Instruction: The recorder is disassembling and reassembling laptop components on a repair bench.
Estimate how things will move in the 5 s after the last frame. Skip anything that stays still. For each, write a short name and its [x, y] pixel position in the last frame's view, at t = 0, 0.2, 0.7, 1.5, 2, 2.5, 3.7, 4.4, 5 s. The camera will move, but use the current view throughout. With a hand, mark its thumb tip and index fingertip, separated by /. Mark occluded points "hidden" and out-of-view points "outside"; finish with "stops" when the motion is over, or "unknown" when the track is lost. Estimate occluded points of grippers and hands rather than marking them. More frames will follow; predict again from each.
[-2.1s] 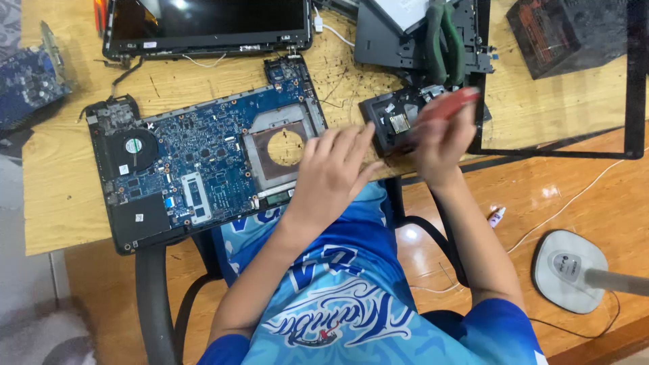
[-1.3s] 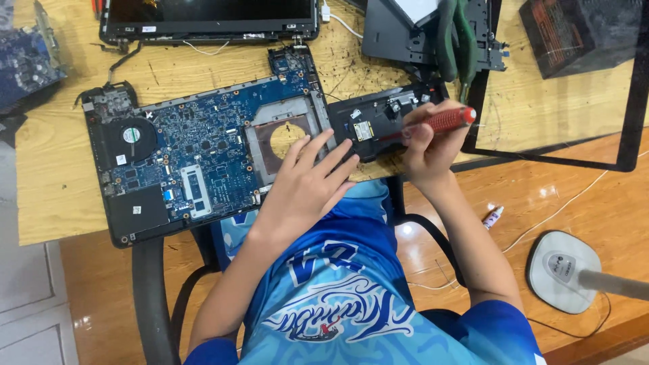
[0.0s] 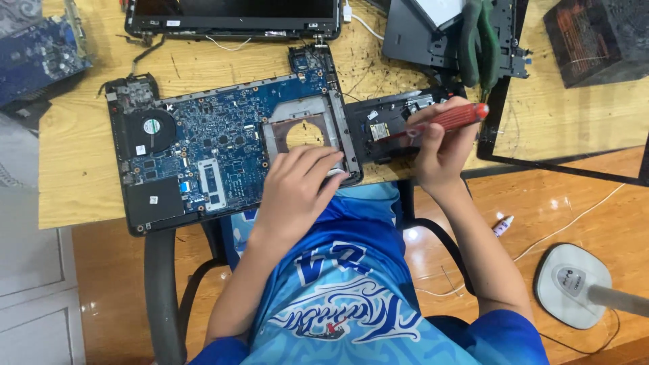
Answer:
red-handled screwdriver: [438, 123] [452, 117] [452, 117] [394, 158] [374, 150] [380, 151] stops
laptop base with blue motherboard: [233, 147] [239, 149] [239, 149] [237, 145] [237, 148] [243, 145] [238, 143] [217, 152] [230, 143]
silver optical drive with yellow label: [442, 10] [442, 10] [442, 10] [442, 10] [442, 10] [442, 10] [410, 25] [420, 63] [447, 86]
left hand: [343, 178]/[338, 156] [365, 159]/[362, 142] [376, 153]/[370, 145] [340, 194]/[329, 166] [339, 191]/[329, 164] [346, 193]/[337, 165] [340, 187]/[331, 157] [339, 193]/[322, 159] [323, 213]/[306, 170]
right hand: [429, 127]/[439, 110] [448, 119]/[452, 108] [450, 117]/[452, 107] [384, 149]/[392, 142] [363, 183]/[369, 146] [402, 67]/[452, 18] [433, 73]/[423, 48] [454, 96]/[465, 77] [466, 158]/[489, 144]

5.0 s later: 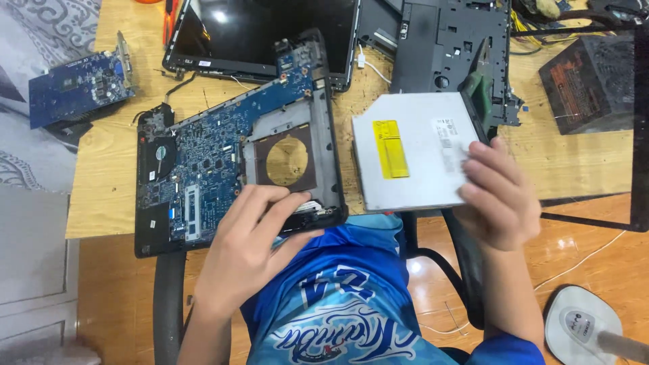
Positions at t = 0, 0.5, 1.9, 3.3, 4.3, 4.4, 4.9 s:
laptop base with blue motherboard: [235, 167] [237, 168] [244, 170] [265, 169] [289, 146] stops
silver optical drive with yellow label: [418, 150] [395, 145] [339, 152] [327, 163] [350, 135] stops
left hand: [317, 237]/[303, 197] [321, 239]/[306, 200] [336, 222]/[323, 191] [349, 220]/[348, 199] [288, 187]/[294, 159] [289, 188]/[293, 161] [292, 190]/[301, 162]
right hand: [453, 196]/[475, 185] [422, 180]/[431, 183] [380, 187]/[375, 181] [369, 167]/[372, 128] [379, 151]/[396, 102] [377, 152]/[397, 101] [382, 146]/[392, 100]

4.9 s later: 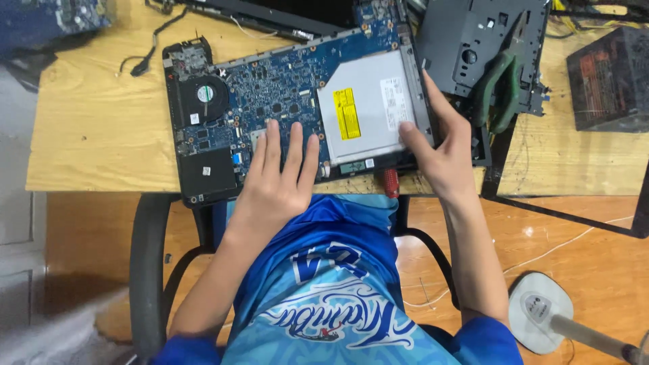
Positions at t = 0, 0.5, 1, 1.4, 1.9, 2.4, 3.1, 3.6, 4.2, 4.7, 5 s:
laptop base with blue motherboard: [296, 115] [295, 114] [295, 110] [267, 128] [259, 131] [257, 139] [260, 136] [264, 134] stops
silver optical drive with yellow label: [367, 106] [363, 111] [361, 113] [335, 129] [326, 132] [328, 143] [334, 138] [334, 133] [339, 130] stops
left hand: [297, 165]/[310, 135] [314, 162]/[321, 133] [305, 168]/[307, 134] [279, 178]/[291, 152] [268, 179]/[279, 157] [270, 186]/[272, 166] [273, 186]/[284, 160] [280, 189]/[281, 163] [281, 215]/[280, 146] [283, 206]/[293, 149] [286, 205]/[297, 150]
right hand: [402, 126]/[418, 75] [397, 146]/[430, 89] [387, 165]/[425, 94] [353, 197]/[399, 108] [343, 203]/[388, 98] [388, 138]/[386, 105] [357, 151]/[370, 102] [352, 155]/[378, 88] [360, 154]/[382, 85] [361, 154]/[382, 84] [356, 150]/[382, 82]

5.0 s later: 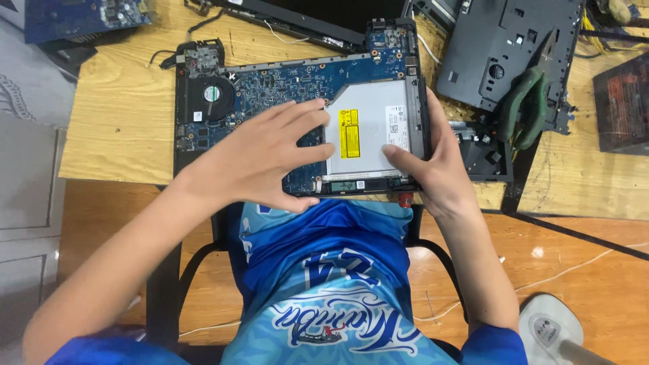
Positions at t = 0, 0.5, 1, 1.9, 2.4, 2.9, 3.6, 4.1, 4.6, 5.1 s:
laptop base with blue motherboard: [299, 129] [298, 129] [290, 130] [289, 132] [287, 136] [279, 137] [261, 139] [252, 140] [253, 136] [251, 134]
silver optical drive with yellow label: [370, 131] [367, 130] [361, 130] [360, 135] [359, 139] [351, 136] [331, 150] [322, 145] stops
left hand: [314, 202]/[329, 149] [313, 208]/[317, 152] [268, 176]/[278, 149] [272, 182]/[285, 155] [272, 182]/[284, 157] [266, 188]/[277, 161] [250, 217]/[272, 168] [261, 214]/[281, 137] [305, 165]/[290, 105] [313, 143]/[305, 96]
right hand: [386, 152]/[415, 86] [382, 152]/[412, 85] [383, 155]/[411, 81] [393, 131]/[404, 90] [391, 136]/[410, 141] [386, 129]/[402, 136] [366, 146]/[384, 137] [354, 139]/[371, 136] [349, 116]/[353, 80] [346, 121]/[348, 88]

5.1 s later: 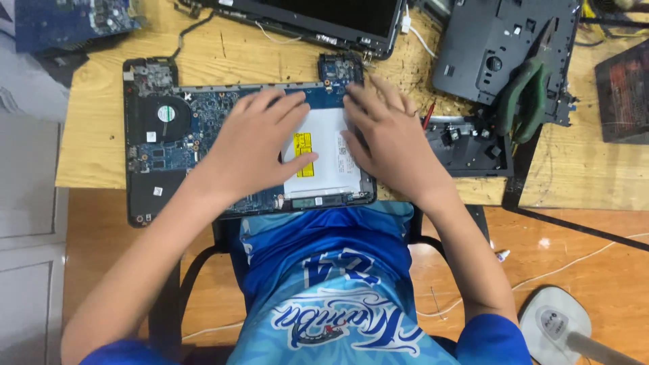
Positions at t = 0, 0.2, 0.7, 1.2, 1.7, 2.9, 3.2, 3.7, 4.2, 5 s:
red-handled screwdriver: [428, 118] [428, 118] [428, 118] [428, 118] [428, 118] [490, 143] [511, 151] [499, 150] [478, 62] [434, 45]
left hand: [312, 157]/[304, 108] [302, 160]/[301, 104] [293, 179]/[278, 118] [298, 171]/[280, 120] [328, 157]/[317, 104] [344, 155]/[325, 103] [336, 134]/[330, 94] [338, 120]/[332, 98] [358, 128]/[364, 103] [356, 90]/[356, 82]
right hand: [346, 134]/[348, 100] [347, 135]/[347, 104] [350, 134]/[352, 100] [347, 144]/[335, 112] [393, 176]/[414, 147] [501, 143]/[504, 128] [527, 151]/[520, 139] [501, 147]/[501, 131] [533, 42]/[495, 46] [464, 23]/[446, 25]

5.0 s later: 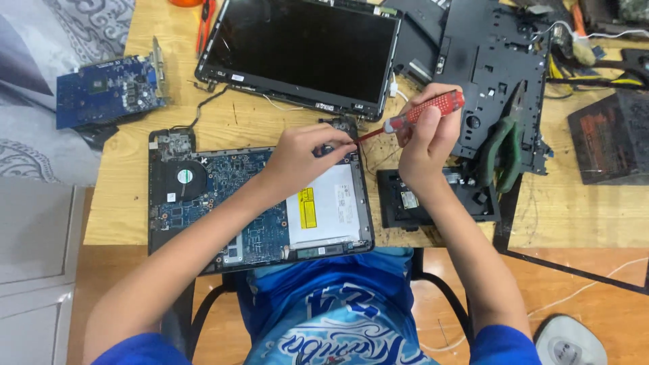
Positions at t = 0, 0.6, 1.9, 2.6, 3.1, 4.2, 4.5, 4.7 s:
red-handled screwdriver: [416, 116] [369, 107] [374, 105] [368, 87] [371, 89] [370, 90] [368, 88] [361, 87]
left hand: [350, 151]/[350, 143] [344, 149]/[338, 141] [344, 145]/[333, 137] [348, 147]/[336, 140] [352, 155]/[340, 132] [335, 171]/[335, 151] stops
right hand: [439, 100]/[425, 97] [371, 122]/[375, 109] [388, 133]/[393, 112] [375, 115]/[409, 85] [370, 121]/[400, 81] [371, 118]/[394, 81] [368, 117]/[390, 79] [379, 111]/[382, 74]

